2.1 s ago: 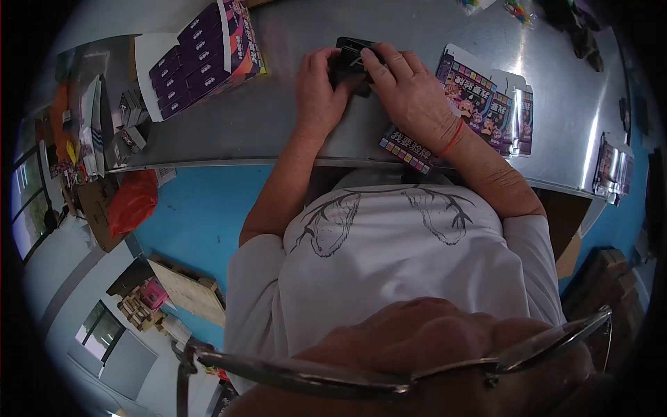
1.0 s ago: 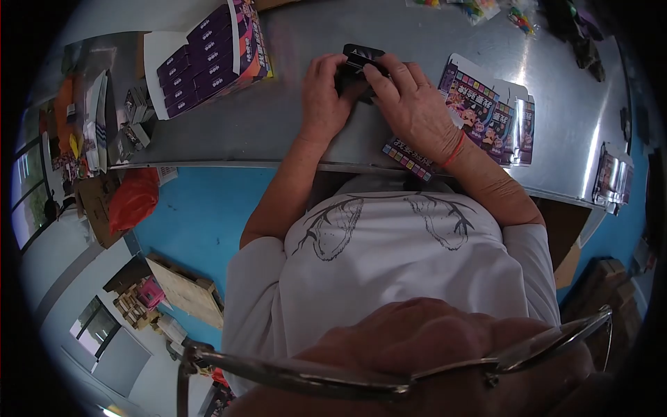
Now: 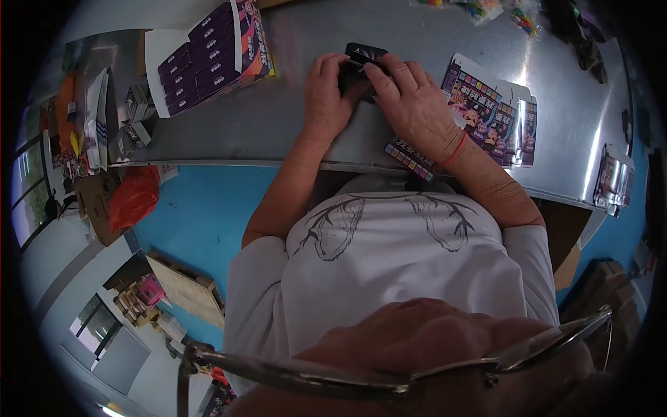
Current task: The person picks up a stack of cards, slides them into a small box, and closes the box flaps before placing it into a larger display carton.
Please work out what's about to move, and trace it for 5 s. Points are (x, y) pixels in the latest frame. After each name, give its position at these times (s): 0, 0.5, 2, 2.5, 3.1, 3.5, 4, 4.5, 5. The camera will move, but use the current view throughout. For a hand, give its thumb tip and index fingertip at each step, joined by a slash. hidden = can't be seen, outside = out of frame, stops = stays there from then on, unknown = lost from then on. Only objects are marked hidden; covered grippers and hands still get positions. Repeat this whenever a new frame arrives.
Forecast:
small stack of black cards: (354, 72) (355, 72) (469, 62) (452, 56) (462, 82) (456, 91) (431, 109) hidden hidden
small purple printed card box: (412, 157) (412, 157) (412, 157) (412, 157) (412, 157) (442, 144) (430, 142) (427, 134) (432, 120)
left hand: (367, 81)/(346, 59) (365, 83)/(347, 60) (443, 25)/(440, 9) (422, 32)/(428, 28) (431, 126)/(424, 80) (436, 130)/(441, 118) (423, 131)/(418, 112) (416, 120)/(415, 105) (412, 113)/(410, 90)
right hand: (385, 94)/(373, 63) (381, 93)/(372, 59) (483, 78)/(483, 73) (456, 75)/(459, 68) (449, 104)/(456, 91) (447, 112)/(454, 99) (437, 114)/(441, 101) (439, 123)/(443, 103) (468, 110)/(456, 95)

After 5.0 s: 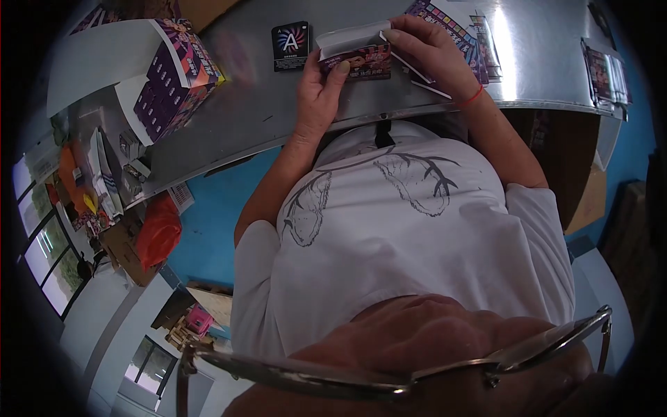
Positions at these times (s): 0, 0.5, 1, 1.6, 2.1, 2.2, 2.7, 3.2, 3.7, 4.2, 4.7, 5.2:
small purple printed card box: (355, 58) (352, 61) (350, 63) (354, 62) (355, 61) (354, 65) (119, 89) (148, 80) hidden hidden hidden hidden
left hand: (340, 62)/(334, 43) (322, 51)/(320, 40) (318, 57)/(318, 46) (333, 66)/(327, 53) (348, 73)/(345, 51) (341, 78)/(339, 55) (118, 95)/(106, 90) (144, 83)/(143, 75) (153, 70)/(151, 65) (149, 67)/(150, 59) (160, 67)/(161, 59) (295, 55)/(275, 33)
right hand: (389, 34)/(376, 27) (382, 44)/(372, 36) (376, 53)/(370, 40) (385, 63)/(374, 47) (370, 63)/(359, 47) (380, 59)/(368, 43) (407, 43)/(403, 40) (413, 44)/(408, 40) (378, 36)/(373, 32) (167, 58)/(162, 49) (290, 17)/(293, 8) (323, 22)/(322, 14)

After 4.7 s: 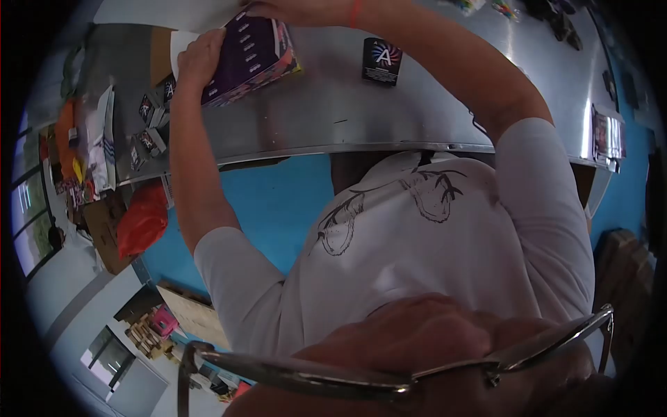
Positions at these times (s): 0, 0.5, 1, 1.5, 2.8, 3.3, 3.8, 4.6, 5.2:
pile of black cards: (381, 62) (375, 62) (387, 80) stops
left hand: (223, 36)/(222, 30) (371, 70)/(361, 45) (384, 77)/(362, 45) (383, 79)/(362, 50) (379, 81)/(358, 47) (379, 81)/(358, 46) stops
right hand: (377, 36)/(379, 29) (400, 50)/(399, 43) (397, 61)/(390, 40) (396, 63)/(391, 38) (394, 72)/(383, 49) (396, 76)/(386, 55) (395, 79)/(384, 54) (398, 83)/(386, 55) (397, 92)/(384, 64)

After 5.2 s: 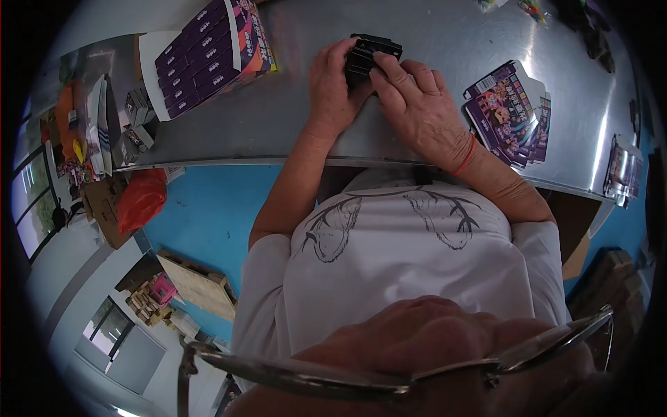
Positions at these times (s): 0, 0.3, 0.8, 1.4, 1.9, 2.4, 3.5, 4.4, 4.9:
pile of black cards: (387, 49) (387, 49) (387, 49) (387, 49) (368, 74) (344, 58) stops
small stack of black cards: (361, 63) (360, 62) (361, 63) (362, 65) (398, 50) (467, 64) (515, 43) (545, 87) (536, 86)
small purple printed card box: (504, 105) (504, 105) (504, 105) (504, 105) (504, 105) (504, 105) (504, 105) (510, 115) (485, 104)
left hand: (377, 79)/(354, 40) (378, 81)/(352, 40) (378, 80)/(351, 46) (377, 81)/(351, 48) (364, 77)/(349, 54) (438, 9)/outside (502, 17)/(498, 15) (503, 106)/(525, 86) (484, 82)/(497, 76)
right hand: (392, 103)/(378, 70) (393, 103)/(378, 71) (391, 102)/(380, 65) (392, 95)/(380, 64) (407, 44)/(414, 31) (481, 60)/(489, 57) (530, 59)/(542, 54) (537, 101)/(546, 95) (519, 92)/(529, 83)

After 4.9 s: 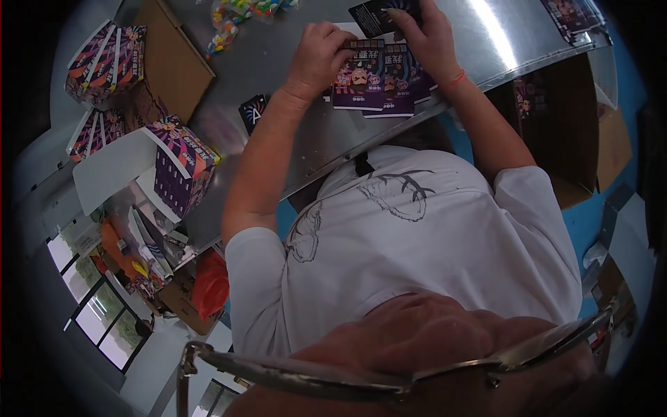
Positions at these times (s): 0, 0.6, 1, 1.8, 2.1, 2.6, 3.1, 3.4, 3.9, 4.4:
small stack of black cards: (381, 16) (334, 42) hidden hidden hidden hidden hidden hidden hidden hidden
small purple printed card box: (359, 73) (341, 92) (328, 114) (323, 113) (313, 101) (296, 79) (303, 82) (285, 56) (297, 62) (301, 78)
left hand: (350, 54)/(352, 41) (335, 65)/(331, 62) (324, 71)/(316, 70) (319, 65)/(310, 65) (307, 70)/(286, 66) (300, 72)/(298, 67) (301, 75)/(306, 64) (289, 63)/(283, 51) (301, 79)/(293, 64) (271, 78)/(282, 67)
right hand: (373, 36)/(373, 21) (333, 35)/(325, 24) (324, 54)/(315, 50) (324, 62)/(305, 51) (331, 51)/(313, 36) (325, 51)/(322, 45) (324, 62)/(321, 54) (314, 50)/(309, 33) (323, 57)/(324, 42) (332, 69)/(331, 54)

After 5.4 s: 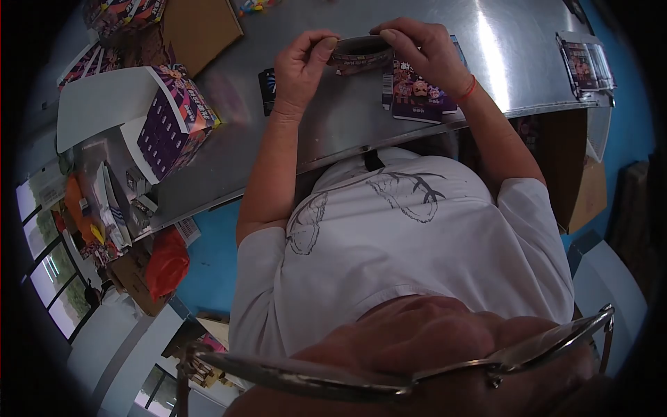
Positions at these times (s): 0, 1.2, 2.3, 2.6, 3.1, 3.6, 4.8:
small purple printed card box: (360, 55) (359, 55) (343, 64) (343, 66) (343, 66) (342, 64) (149, 124)
left hand: (333, 42)/(333, 38) (353, 63)/(345, 51) (310, 54)/(315, 46) (311, 58)/(313, 50) (313, 60)/(312, 52) (328, 68)/(322, 59) (144, 124)/(141, 119)
right hand: (385, 35)/(377, 30) (396, 45)/(387, 30) (368, 50)/(361, 45) (368, 51)/(358, 44) (364, 55)/(359, 46) (368, 67)/(363, 52) (377, 65)/(374, 57)

